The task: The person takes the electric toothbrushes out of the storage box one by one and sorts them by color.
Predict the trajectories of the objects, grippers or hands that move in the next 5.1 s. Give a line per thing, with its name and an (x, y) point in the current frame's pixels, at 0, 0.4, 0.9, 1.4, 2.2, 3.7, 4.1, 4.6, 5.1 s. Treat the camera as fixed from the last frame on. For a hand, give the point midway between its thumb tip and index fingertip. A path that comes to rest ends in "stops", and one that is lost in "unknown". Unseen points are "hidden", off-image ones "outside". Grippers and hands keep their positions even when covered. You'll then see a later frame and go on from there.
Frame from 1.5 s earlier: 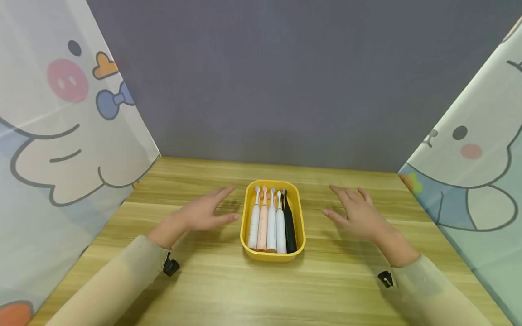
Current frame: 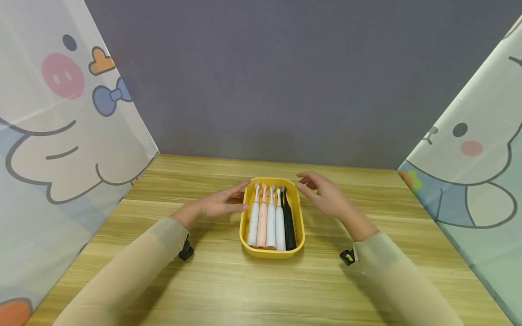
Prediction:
pink electric toothbrush: (262, 220) (262, 220) (262, 220) (262, 220) (262, 220) (263, 215) (263, 213) (264, 208) (264, 204)
right hand: (297, 182) (281, 181) (273, 187) (263, 193) (259, 198) (259, 189) (261, 187) (262, 181) (264, 177)

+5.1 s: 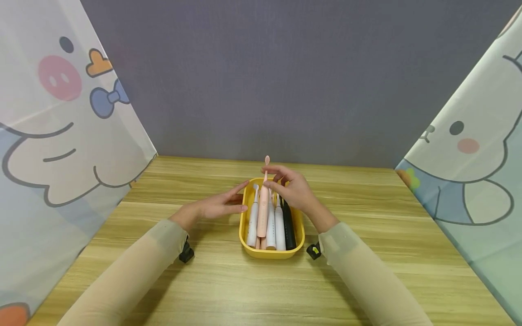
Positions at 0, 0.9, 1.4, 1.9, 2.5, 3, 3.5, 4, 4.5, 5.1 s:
pink electric toothbrush: (263, 204) (264, 201) (262, 203) (263, 205) (262, 207) (261, 209) (262, 210) (262, 210) (272, 197) (316, 171)
right hand: (262, 177) (263, 177) (263, 181) (259, 190) (257, 202) (258, 214) (258, 217) (259, 218) (270, 204) (312, 178)

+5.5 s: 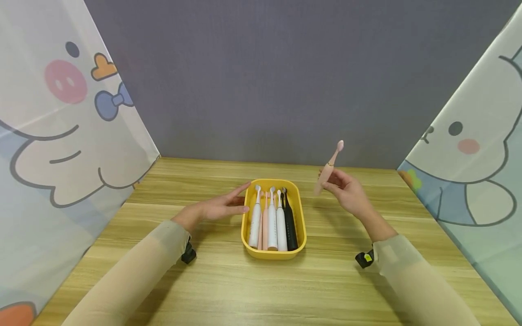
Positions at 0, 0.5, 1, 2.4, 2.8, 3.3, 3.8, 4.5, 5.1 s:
pink electric toothbrush: (327, 172) (328, 171) (325, 169) (319, 164) stops
right hand: (325, 177) (327, 174) (326, 172) (319, 167) (319, 167) (319, 167) (324, 167) (336, 174) (324, 186)

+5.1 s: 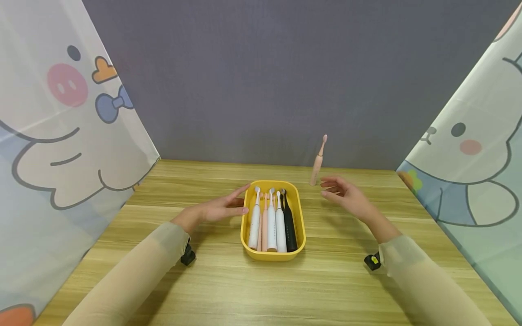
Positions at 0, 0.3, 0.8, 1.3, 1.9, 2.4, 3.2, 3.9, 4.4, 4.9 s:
white electric toothbrush with blue head: (255, 222) (255, 222) (255, 222) (255, 222) (255, 222) (255, 222) (254, 222) (256, 214) (256, 212) (256, 205)
right hand: (324, 187) (316, 188) (298, 191) (272, 193) (255, 199) (252, 206) (252, 207) (256, 197) (257, 195) (255, 189)

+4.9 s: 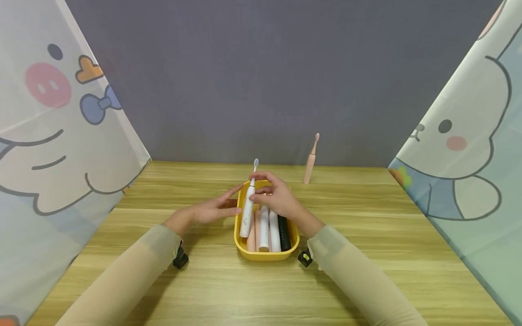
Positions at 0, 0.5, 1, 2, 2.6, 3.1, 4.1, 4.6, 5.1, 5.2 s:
white electric toothbrush with blue head: (249, 206) (254, 197) (255, 195) (255, 198) (254, 200) (254, 199) (306, 173) (332, 174) (345, 171) (347, 170)
right hand: (248, 189) (253, 182) (254, 181) (251, 190) (249, 203) (252, 199) (307, 174) (335, 173) (348, 171) (350, 171)

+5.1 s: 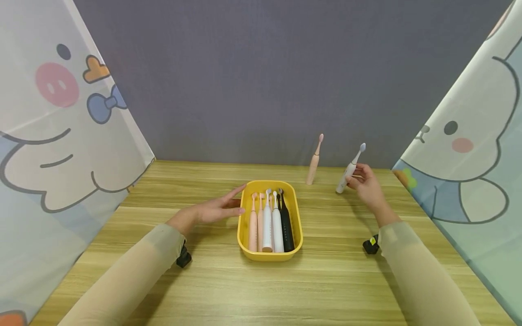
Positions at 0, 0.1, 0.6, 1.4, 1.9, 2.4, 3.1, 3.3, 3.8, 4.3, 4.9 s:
right hand: (352, 172) (355, 172) (356, 170) (354, 167) (353, 166) (352, 164) (352, 163) (352, 163) (360, 164) (363, 173) (330, 183)

